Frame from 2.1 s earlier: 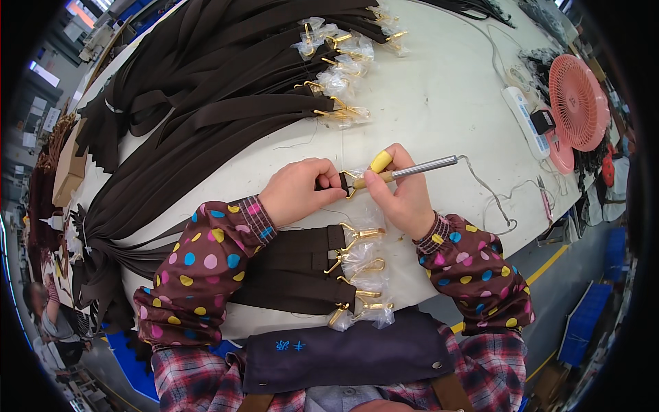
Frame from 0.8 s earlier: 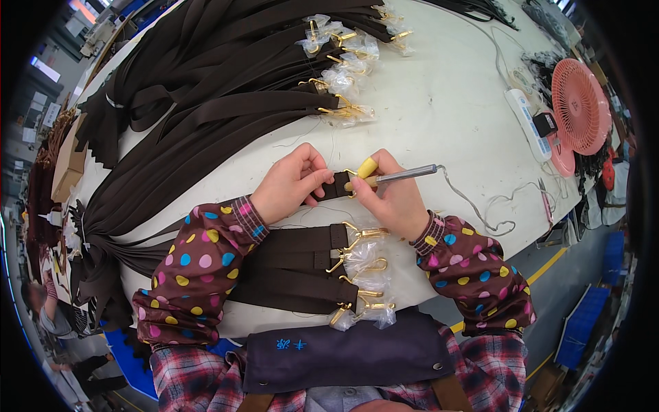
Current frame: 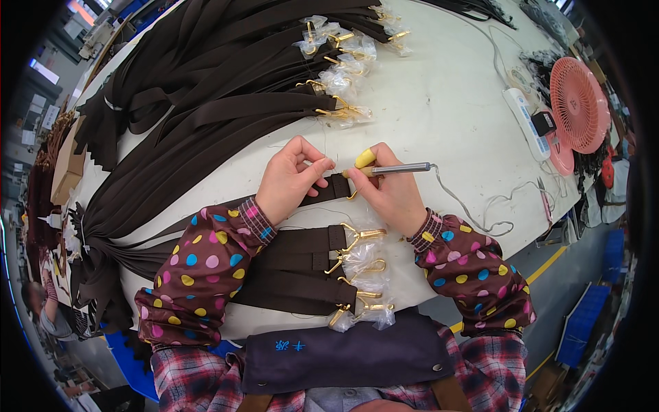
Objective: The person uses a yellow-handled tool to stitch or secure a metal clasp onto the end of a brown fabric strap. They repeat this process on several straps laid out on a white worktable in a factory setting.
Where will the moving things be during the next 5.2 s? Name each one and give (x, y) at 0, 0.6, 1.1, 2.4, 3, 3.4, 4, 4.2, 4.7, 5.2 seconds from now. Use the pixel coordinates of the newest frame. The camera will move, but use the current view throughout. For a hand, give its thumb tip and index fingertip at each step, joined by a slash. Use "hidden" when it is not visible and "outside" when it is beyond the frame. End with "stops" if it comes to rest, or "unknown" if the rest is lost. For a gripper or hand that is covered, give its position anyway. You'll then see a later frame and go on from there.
yellow-handled corded heat tool: (383, 170) (384, 172) (395, 171) (389, 175) (384, 169) (382, 169) (389, 175) (397, 181) (393, 189) (443, 157)
brown strap with gold clasp: (325, 191) (320, 190) (330, 188) (326, 195) (322, 191) (321, 191) (332, 189) (337, 213) (317, 239) hidden
small tied bundle of brown straps: (280, 269) (280, 269) (280, 269) (280, 269) (280, 269) (280, 269) (280, 269) (280, 269) (210, 259) (190, 252)
left hand: (329, 161)/(320, 161) (307, 163)/(301, 156) (330, 195)/(332, 185) (332, 188)/(332, 182) (329, 170)/(324, 165) (329, 169)/(324, 165) (340, 202)/(330, 177) (348, 230)/(333, 204) (284, 301)/(307, 238) (258, 247)/(274, 218)
right hand: (349, 173)/(365, 169) (350, 174)/(365, 168) (357, 181)/(368, 177) (352, 184)/(366, 177) (348, 175)/(361, 169) (347, 176)/(360, 169) (370, 161)/(367, 153) (369, 177)/(367, 172) (368, 181)/(364, 177) (420, 133)/(407, 129)

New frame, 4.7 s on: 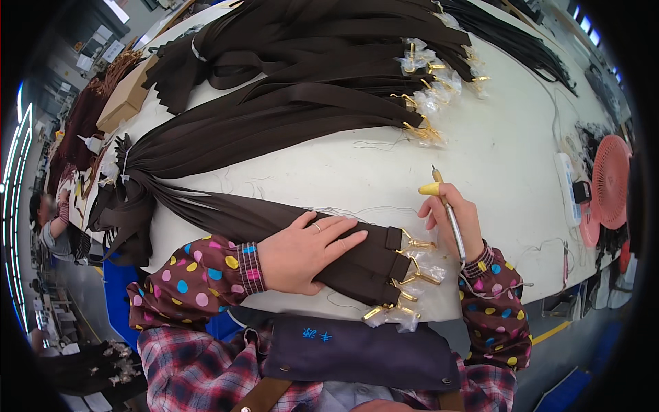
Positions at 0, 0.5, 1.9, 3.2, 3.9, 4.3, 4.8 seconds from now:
yellow-handled corded heat tool: (449, 211) (498, 194) (496, 192) (494, 191) (493, 198) (496, 191) (499, 195)
small tied bundle of brown straps: (263, 225) (259, 210) (138, 300) stops
large tied bundle of brown straps: (263, 122) (263, 122) (263, 122) (263, 122) (264, 122) (280, 116) (282, 157)
left hand: (318, 287)/(364, 232) (320, 226)/(347, 203) (194, 192)/(174, 178) (255, 195)/(261, 177) (240, 93)/(233, 97) (317, 74)/(302, 74) (297, 129)/(282, 123)
right hand: (431, 198)/(427, 193) (485, 168)/(475, 162) (480, 172)/(471, 163) (481, 173)/(481, 163) (479, 181)/(480, 173) (484, 174)/(485, 168) (487, 177)/(488, 169)

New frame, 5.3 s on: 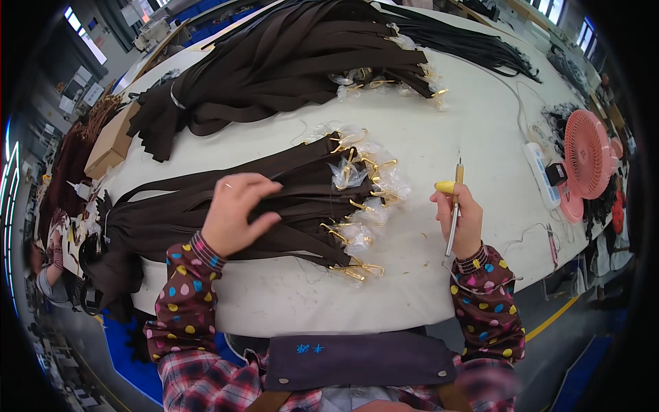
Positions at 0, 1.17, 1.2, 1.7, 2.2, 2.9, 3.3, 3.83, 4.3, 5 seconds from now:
yellow-handled corded heat tool: (455, 207) (463, 207) (462, 206) (464, 208) (458, 213) (453, 208) (449, 209) (446, 207) (419, 220) (428, 234)
large tied bundle of brown straps: (227, 211) (219, 202) (219, 202) (219, 202) (219, 202) (229, 194) (231, 194) (227, 193) (231, 184) (231, 184)
brown strap with gold clasp: hidden hidden hidden hidden (333, 238) (333, 238) (333, 238) hidden hidden (323, 252)
left hand: (274, 214)/(277, 185) (360, 221)/(360, 206) (359, 223)/(359, 207) (370, 216)/(365, 204) (337, 235)/(350, 215) (341, 135)/(331, 128) (309, 118)/(308, 102) (320, 137)/(321, 121) (307, 199)/(310, 179) (335, 260)/(328, 243)
right hand: (439, 196)/(439, 188) (446, 196)/(444, 188) (446, 195)/(444, 188) (448, 195)/(446, 186) (440, 202)/(439, 193) (433, 197)/(434, 188) (432, 197)/(431, 189) (428, 197)/(427, 188) (398, 218)/(398, 205) (406, 235)/(407, 224)

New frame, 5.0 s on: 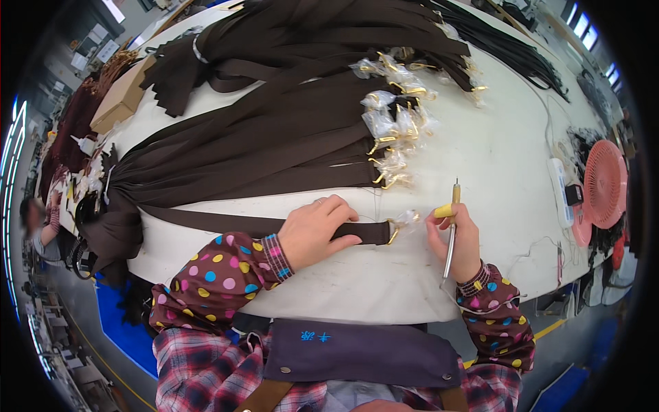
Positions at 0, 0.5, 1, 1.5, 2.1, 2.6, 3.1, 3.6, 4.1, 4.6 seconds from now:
yellow-handled corded heat tool: (453, 229) (417, 218) (418, 219) (427, 210) (435, 205) (432, 204) (428, 207) (419, 222) stops
brown strap with gold clasp: (360, 233) (378, 220) (392, 207) (405, 210) (396, 212) (384, 219) (384, 217) (396, 219) (411, 217) (409, 219)
left hand: (354, 240)/(350, 222) (363, 237)/(367, 212) (368, 226)/(362, 220) (358, 209)/(358, 198) (354, 193)/(356, 182) (357, 188)/(360, 177) (356, 190)/(357, 179) (373, 226)/(374, 209) (370, 226)/(365, 221) (375, 231)/(371, 223)
right hand: (430, 226)/(434, 214) (399, 221)/(407, 209) (399, 221)/(404, 207) (411, 204)/(409, 187) (416, 193)/(395, 189) (398, 204)/(408, 204) (395, 207)/(404, 203) (402, 215)/(408, 205) (410, 214)/(413, 208) (411, 214)/(414, 208)

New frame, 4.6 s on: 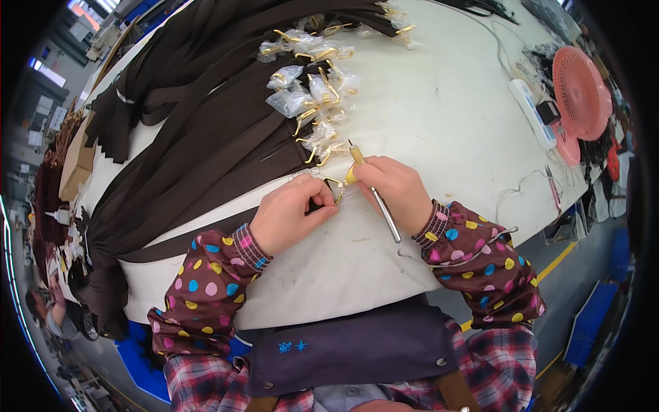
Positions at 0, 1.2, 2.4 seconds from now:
yellow-handled corded heat tool: (375, 192) (371, 193) (380, 168)
brown strap with gold clasp: (319, 200) (305, 201) (315, 202)
left hand: (329, 213)/(322, 206) (280, 179)/(283, 188) (326, 210)/(318, 198)
right hand: (363, 183)/(361, 177) (362, 186)/(359, 181) (337, 183)/(350, 177)

